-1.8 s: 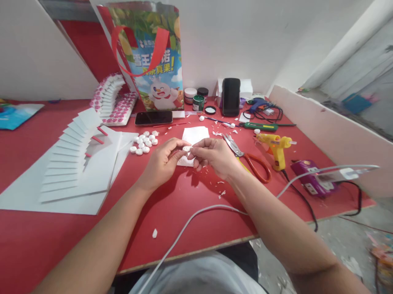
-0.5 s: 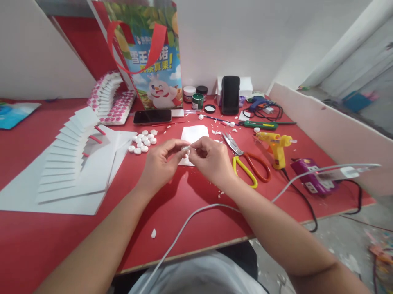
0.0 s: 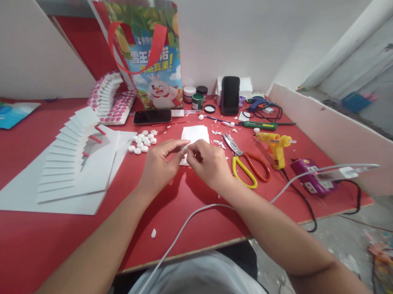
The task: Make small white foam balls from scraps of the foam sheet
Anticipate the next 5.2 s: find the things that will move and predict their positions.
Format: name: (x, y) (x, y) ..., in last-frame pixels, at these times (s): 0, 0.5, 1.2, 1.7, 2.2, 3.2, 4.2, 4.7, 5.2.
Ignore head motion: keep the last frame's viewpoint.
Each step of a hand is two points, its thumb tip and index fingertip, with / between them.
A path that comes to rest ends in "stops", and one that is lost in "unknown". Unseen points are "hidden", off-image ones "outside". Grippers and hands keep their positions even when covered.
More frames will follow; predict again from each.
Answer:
left hand: (188, 149)/(191, 144) (182, 145)/(183, 143) (187, 148)/(187, 152) (188, 155)/(187, 155) (188, 154)/(188, 153) (188, 148)/(191, 144) (189, 149)/(192, 144) (193, 150)/(190, 148) (193, 149)/(190, 149)
right hand: (190, 152)/(190, 155) (194, 150)/(186, 146) (198, 142)/(194, 145) (187, 154)/(189, 152) (184, 154)/(189, 152) (186, 147)/(192, 150) (188, 151)/(191, 146) (192, 149)/(192, 149) (194, 149)/(196, 150)

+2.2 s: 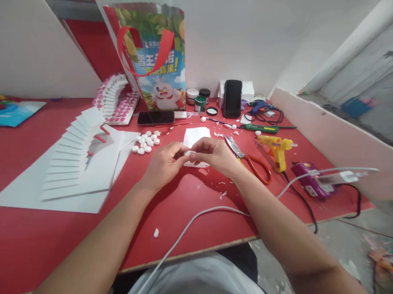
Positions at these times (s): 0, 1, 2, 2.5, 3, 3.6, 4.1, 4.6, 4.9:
small white foam ball: (189, 154) (192, 150) (191, 148) (192, 150) (195, 150) (189, 150) (188, 151) (184, 147) (184, 143)
yellow hot glue gun: (278, 147) (278, 147) (278, 147) (278, 147) (278, 147) (278, 147) (278, 147) (263, 136) (223, 148)
left hand: (192, 155)/(191, 154) (192, 149)/(195, 145) (193, 150)/(196, 145) (197, 151)/(194, 150) (197, 150)/(193, 151) (192, 148)/(189, 150) (191, 148)/(189, 150) (186, 144)/(184, 145) (182, 141)/(180, 143)
right hand: (188, 155)/(193, 153) (191, 148)/(196, 151) (192, 152)/(195, 147) (196, 151)/(196, 151) (198, 151)/(199, 151) (213, 156)/(219, 165) (272, 159)/(277, 163) (247, 147)/(241, 148) (211, 153)/(213, 165)

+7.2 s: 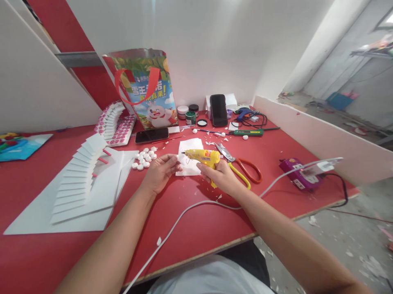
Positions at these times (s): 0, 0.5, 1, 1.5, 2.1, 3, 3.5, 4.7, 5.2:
yellow hot glue gun: (207, 158) (206, 159) (235, 145) (256, 146) stops
left hand: (180, 157)/(176, 160) (179, 156)/(176, 159) (178, 156)/(176, 158) (174, 156)/(175, 156) (175, 156)/(175, 156) (177, 158)/(177, 156) (179, 157)/(180, 156) (181, 159)/(181, 162) (184, 161)/(180, 169)
right hand: (197, 163)/(208, 176) (197, 165)/(208, 178) (226, 149)/(231, 160) (248, 150)/(257, 160) (251, 156)/(262, 159) (214, 164)/(208, 149) (190, 163)/(178, 156) (191, 164)/(174, 159) (186, 167)/(186, 170)

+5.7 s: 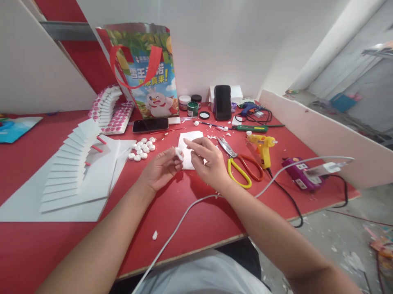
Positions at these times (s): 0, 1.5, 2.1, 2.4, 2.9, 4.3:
left hand: (178, 148)/(178, 153) (181, 150)/(179, 148) (185, 151)/(179, 150) (186, 155)/(182, 152) (187, 159)/(187, 152) (186, 156)/(192, 149)
right hand: (195, 154)/(180, 141) (184, 165)/(177, 155) (184, 162)/(176, 156) (186, 161)/(176, 157) (188, 155)/(185, 155) (185, 151)/(193, 154)

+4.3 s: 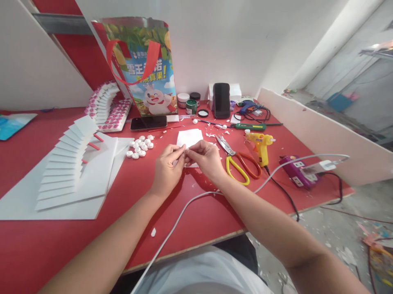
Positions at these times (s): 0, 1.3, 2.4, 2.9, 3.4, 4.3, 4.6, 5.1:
small white foam ball: (185, 150) (183, 151) (178, 150) (181, 150) (183, 151) (187, 160) (192, 162) (204, 164)
yellow-handled scissors: (230, 159) (230, 159) (231, 159) (234, 160) (230, 176) (217, 184) (220, 186) (225, 192)
left hand: (185, 153)/(191, 146) (187, 153)/(187, 144) (181, 153)/(183, 147) (184, 153)/(188, 145) (181, 150)/(184, 144) (200, 163)/(195, 158) (203, 165)/(197, 161) (210, 168)/(202, 164)
right hand: (183, 149)/(191, 152) (188, 152)/(186, 151) (240, 170)/(240, 160) (238, 169)/(236, 156) (218, 181)/(229, 170) (207, 192)/(216, 174) (208, 192)/(216, 181) (214, 195)/(221, 187)

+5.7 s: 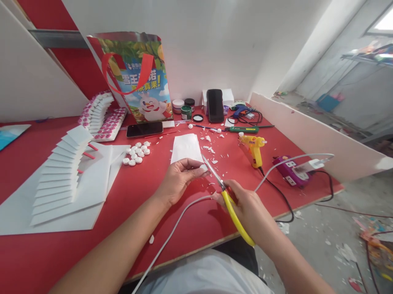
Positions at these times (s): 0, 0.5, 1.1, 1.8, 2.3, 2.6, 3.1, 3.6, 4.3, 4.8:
small white foam ball: (203, 169) (198, 164) (196, 162) (196, 163) (196, 163) (195, 163) (189, 159) (178, 154) (177, 151) (175, 153)
yellow-handled scissors: (225, 194) (228, 188) (217, 186) (218, 187) (218, 188) (227, 182) (222, 160) (213, 150) stops
left hand: (206, 169)/(201, 166) (198, 165)/(196, 159) (196, 164)/(194, 158) (196, 165)/(192, 161) (196, 165)/(192, 160) (195, 164)/(194, 159) (188, 160)/(187, 153) (180, 154)/(178, 149) (177, 152)/(176, 146) (177, 154)/(179, 150)
right hand: (215, 193)/(223, 196) (216, 192)/(223, 182) (214, 193)/(217, 180) (214, 192)/(217, 182) (216, 190)/(219, 184) (220, 183)/(225, 179) (224, 162)/(227, 161) (194, 143)/(198, 151) (175, 154)/(178, 154) (176, 155)/(181, 154)

